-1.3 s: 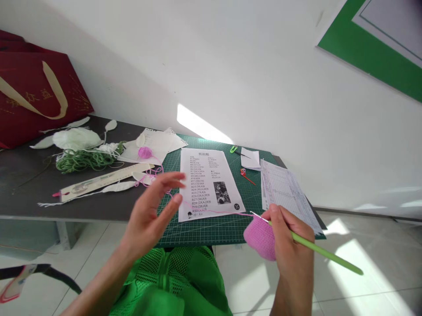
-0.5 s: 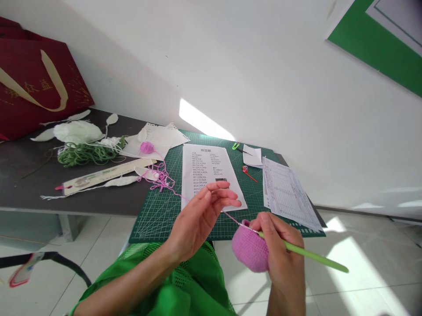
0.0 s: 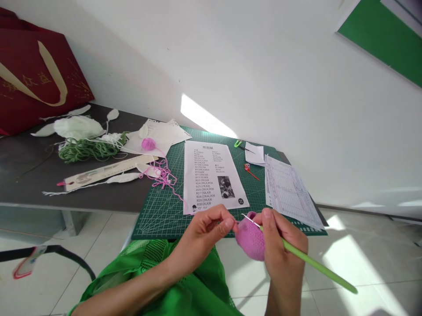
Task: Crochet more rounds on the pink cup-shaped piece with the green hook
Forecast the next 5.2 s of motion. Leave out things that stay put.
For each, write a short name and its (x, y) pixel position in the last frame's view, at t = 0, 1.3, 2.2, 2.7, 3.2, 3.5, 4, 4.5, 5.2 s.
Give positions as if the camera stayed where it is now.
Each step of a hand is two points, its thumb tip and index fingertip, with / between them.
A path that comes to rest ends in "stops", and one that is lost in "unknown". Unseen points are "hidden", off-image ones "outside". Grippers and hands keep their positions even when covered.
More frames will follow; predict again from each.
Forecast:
green crochet hook: (298, 253) (287, 265) (289, 260) (289, 280) (302, 280) (304, 280) (307, 288) (305, 293) (305, 297)
pink cup-shaped crochet piece: (251, 238) (242, 244) (242, 244) (242, 263) (245, 260) (247, 270) (249, 278) (247, 285) (247, 275)
left hand: (235, 220)/(238, 236) (247, 231)/(248, 204) (245, 230)/(246, 204) (250, 249)/(256, 213) (251, 246)/(257, 214) (252, 256)/(260, 217) (255, 264)/(262, 220) (256, 267)/(262, 220) (255, 261)/(259, 220)
right hand: (264, 213)/(258, 236) (252, 226)/(249, 240) (278, 227)/(246, 232) (268, 248)/(246, 243) (275, 240)/(252, 249) (260, 244)/(256, 261) (268, 245)/(259, 264) (258, 267)/(260, 279) (272, 244)/(256, 265)

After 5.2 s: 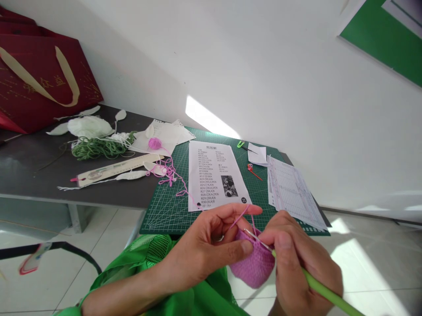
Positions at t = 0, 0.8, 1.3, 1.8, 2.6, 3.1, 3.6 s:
green crochet hook: (309, 280) (328, 281) (332, 291) (272, 270) (311, 283) (315, 281) (306, 279)
pink cup-shaped crochet piece: (253, 262) (255, 270) (254, 262) (242, 216) (252, 247) (258, 257) (258, 254)
left hand: (262, 249)/(265, 212) (262, 250)/(268, 215) (264, 246)/(267, 211) (243, 225)/(244, 194) (260, 226)/(256, 198) (269, 243)/(268, 208) (270, 239)/(263, 205)
right hand: (277, 234)/(262, 253) (282, 249)/(268, 260) (283, 250)/(268, 266) (259, 218)/(250, 228) (277, 241)/(271, 252) (284, 238)/(275, 254) (269, 230)/(280, 265)

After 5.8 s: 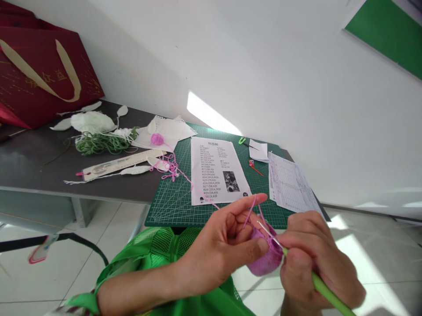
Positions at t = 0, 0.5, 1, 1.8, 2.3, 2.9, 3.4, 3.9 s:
green crochet hook: hidden (319, 285) (326, 284) (343, 292) (289, 262) (298, 270) (333, 276) hidden
pink cup-shaped crochet piece: (265, 252) (267, 257) (264, 260) (261, 258) (250, 214) (256, 237) (259, 242) (263, 254)
left hand: (281, 250)/(270, 199) (283, 259)/(272, 197) (279, 254)/(277, 202) (276, 245)/(275, 201) (256, 226)/(253, 187) (272, 228)/(258, 190) (276, 234)/(264, 196) (281, 241)/(273, 202)

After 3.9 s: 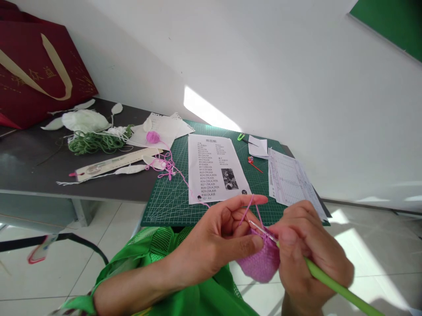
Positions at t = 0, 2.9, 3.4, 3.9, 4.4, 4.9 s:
green crochet hook: hidden hidden (303, 307) (310, 295) (317, 282) (311, 274)
pink cup-shaped crochet piece: (260, 257) (253, 270) (254, 273) (248, 264) (254, 238) (253, 254)
left hand: (278, 245)/(271, 201) (271, 267)/(263, 212) (276, 277)/(259, 204) (243, 214)/(255, 205) (243, 232)/(255, 211) (262, 250)/(241, 180)

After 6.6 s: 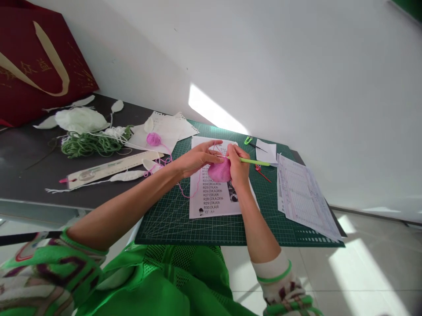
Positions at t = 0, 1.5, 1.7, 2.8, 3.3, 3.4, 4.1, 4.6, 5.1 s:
green crochet hook: (246, 161) (249, 173) (250, 172) (249, 181) (253, 174) (254, 174) (255, 178) (240, 183) (244, 185)
pink cup-shaped crochet piece: (220, 170) (220, 177) (221, 178) (221, 180) (220, 178) (220, 177) (216, 174) (221, 170) (221, 174)
left hand: (226, 161)/(226, 143) (228, 168)/(228, 147) (227, 169)/(229, 149) (228, 170)/(229, 150) (227, 167)/(227, 149) (227, 167)/(227, 149) (224, 169)/(223, 145) (224, 164)/(221, 142) (230, 164)/(225, 148)
right hand: (229, 146)/(232, 161) (233, 157)/(232, 171) (234, 157)/(232, 172) (233, 162)/(229, 172) (240, 160)/(228, 171) (240, 160)/(228, 171) (236, 167)/(224, 171) (228, 161)/(228, 174) (237, 168)/(229, 170)

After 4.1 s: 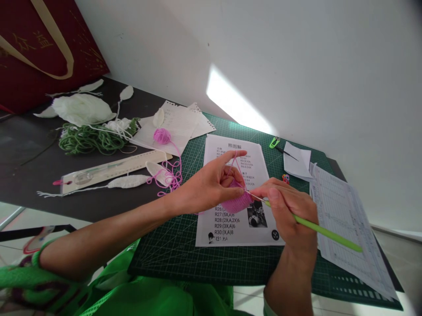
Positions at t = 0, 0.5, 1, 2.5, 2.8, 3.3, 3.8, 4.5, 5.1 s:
green crochet hook: (301, 220) (270, 217) (283, 233) (290, 217) (285, 226) (277, 230) (316, 232) (295, 233) (296, 227)
pink cup-shaped crochet piece: (236, 197) (243, 191) (244, 202) (246, 205) (243, 204) (244, 202) (247, 214) (246, 210) (250, 207)
left hand: (249, 193)/(248, 154) (248, 184)/(246, 149) (260, 190)/(250, 158) (258, 196)/(254, 159) (263, 194)/(250, 159) (260, 193)/(252, 161) (258, 202)/(260, 171) (260, 202)/(261, 171) (259, 191)/(258, 164)
right hand: (267, 193)/(249, 196) (254, 180)/(253, 198) (273, 200)/(257, 199) (267, 183)/(261, 203) (259, 184)/(263, 209) (268, 198)/(259, 204) (288, 193)/(285, 224) (266, 190)/(278, 220) (283, 194)/(263, 202)

